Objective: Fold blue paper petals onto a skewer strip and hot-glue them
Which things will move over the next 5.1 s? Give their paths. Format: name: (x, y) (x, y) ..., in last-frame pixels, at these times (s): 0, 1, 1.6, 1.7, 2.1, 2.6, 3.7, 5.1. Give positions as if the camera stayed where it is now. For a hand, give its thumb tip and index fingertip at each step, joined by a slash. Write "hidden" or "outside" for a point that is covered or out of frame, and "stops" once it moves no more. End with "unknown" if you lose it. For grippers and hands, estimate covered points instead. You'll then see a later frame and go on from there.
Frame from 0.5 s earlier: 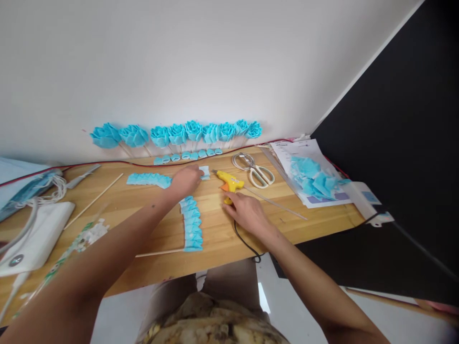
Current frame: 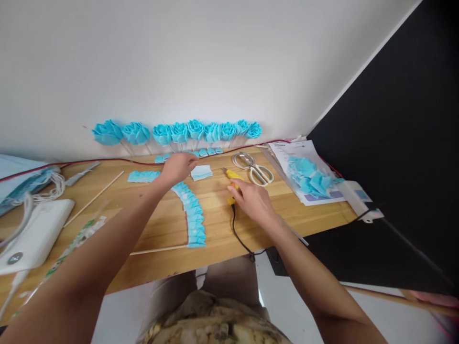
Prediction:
blue and white paper piece: (202, 173) (192, 180) (190, 174) (191, 173) (191, 174) (195, 170) (193, 173) (198, 184)
left hand: (195, 162)/(196, 165) (187, 170)/(187, 166) (194, 178)/(193, 178) (196, 180)/(193, 177) (181, 171)/(180, 174) (178, 168)/(180, 173) (185, 172)/(183, 173) (190, 173)/(192, 180)
right hand: (229, 188)/(229, 182) (198, 170)/(201, 175) (198, 175)/(196, 177) (198, 176)/(195, 178) (203, 170)/(203, 175) (205, 168)/(207, 171) (207, 170)/(206, 172) (196, 180)/(194, 172)

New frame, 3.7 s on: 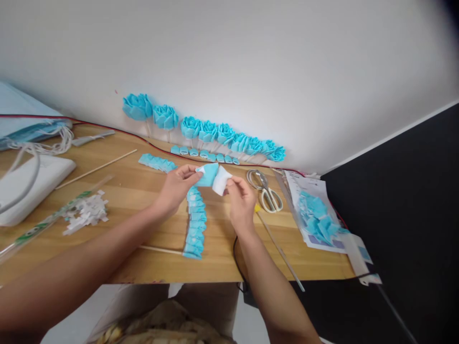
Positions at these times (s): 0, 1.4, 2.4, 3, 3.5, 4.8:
blue and white paper piece: (213, 178) (216, 192) (219, 185) (221, 185) (223, 185) (220, 192)
left hand: (208, 174)/(202, 174) (214, 178)/(210, 184) (211, 175)/(208, 176) (215, 180)/(213, 181) (211, 173)/(212, 180) (202, 162)/(208, 177)
right hand: (230, 180)/(226, 181) (216, 187)/(216, 178) (231, 180)/(231, 180) (231, 179)/(232, 180) (237, 177)/(239, 175) (230, 181)/(230, 178)

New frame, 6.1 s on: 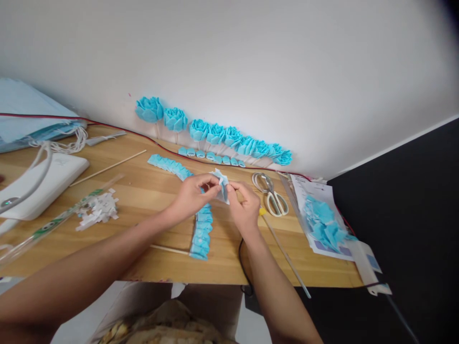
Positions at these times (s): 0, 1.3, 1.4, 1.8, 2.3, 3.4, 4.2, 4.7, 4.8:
blue and white paper piece: (222, 184) (221, 177) (218, 176) (223, 184) (213, 198) (221, 186) (227, 187) (220, 179) (220, 180)
left hand: (221, 186)/(219, 191) (209, 169)/(207, 165) (206, 166)/(205, 161) (213, 171)/(208, 158) (221, 186)/(223, 179) (221, 183)/(221, 164) (218, 180)/(216, 179) (221, 180)/(216, 185) (220, 180)/(214, 186)
right hand: (229, 186)/(224, 188) (242, 186)/(240, 173) (237, 185)/(238, 172) (232, 192)/(229, 190) (220, 196)/(217, 197) (227, 186)/(228, 185) (234, 183)/(236, 184) (221, 192)/(217, 186) (228, 189)/(225, 184)

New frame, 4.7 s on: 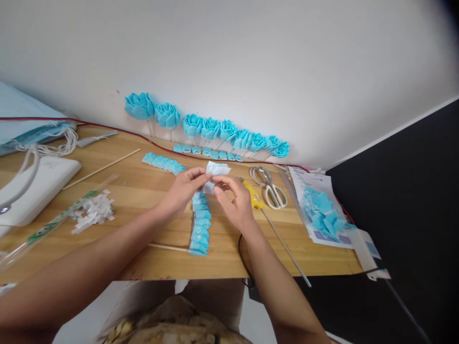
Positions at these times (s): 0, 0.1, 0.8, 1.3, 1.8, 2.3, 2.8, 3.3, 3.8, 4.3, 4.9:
blue and white paper piece: (216, 174) (216, 175) (220, 180) (211, 181) (215, 191) (217, 185) (214, 179) (217, 176) (219, 175) (222, 176) (216, 181)
left hand: (216, 175)/(212, 180) (216, 176)/(211, 181) (217, 180)/(210, 187) (211, 172)/(208, 178) (216, 182)/(219, 185) (216, 178)/(213, 180) (214, 171)/(217, 175) (215, 171)/(214, 168) (221, 184)/(214, 171) (211, 173)/(207, 171) (215, 177)/(214, 170)
right hand: (217, 188)/(213, 182) (225, 184)/(221, 179) (227, 179)/(228, 179) (224, 182)/(226, 175) (221, 185)/(222, 180) (235, 177)/(232, 177) (220, 186)/(212, 182) (221, 183)/(217, 179) (225, 183)/(217, 182) (239, 175)/(233, 178) (223, 184)/(215, 180)

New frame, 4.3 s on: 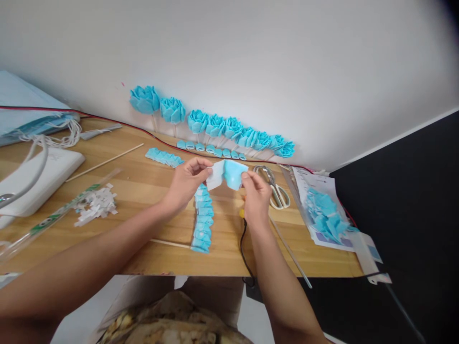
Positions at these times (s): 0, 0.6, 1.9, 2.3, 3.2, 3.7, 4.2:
left hand: (216, 170)/(211, 168) (220, 174)/(219, 167) (225, 177)/(223, 175) (223, 173)/(219, 176) (224, 178)/(223, 181) (223, 174)/(221, 175) (224, 177)/(222, 179)
right hand: (244, 173)/(238, 176) (227, 181)/(220, 178) (239, 172)/(237, 172) (245, 171)/(239, 167) (235, 176)/(230, 174) (277, 173)/(270, 176) (233, 178)/(230, 178)

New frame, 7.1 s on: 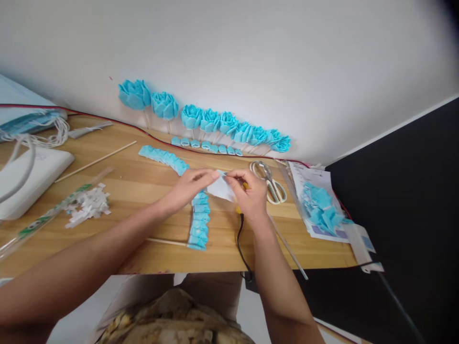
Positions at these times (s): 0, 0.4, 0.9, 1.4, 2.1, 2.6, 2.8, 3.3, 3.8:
blue and white paper piece: (222, 187) (219, 183) (219, 181) (219, 179) (223, 177) (218, 182) (220, 182) (214, 168) (217, 175)
left hand: (221, 175)/(211, 188) (219, 176)/(217, 182) (220, 175)/(219, 181) (219, 172)/(217, 177) (223, 183)/(221, 172) (222, 176)/(220, 172) (220, 175)/(215, 178) (213, 162)/(209, 165) (219, 168)/(212, 171)
right hand: (228, 177)/(225, 179) (228, 175)/(224, 175) (228, 175)/(226, 172) (237, 172)/(234, 162) (235, 171)/(233, 173) (228, 176)/(227, 178) (232, 173)/(227, 174) (217, 182)/(222, 187) (229, 172)/(228, 173)

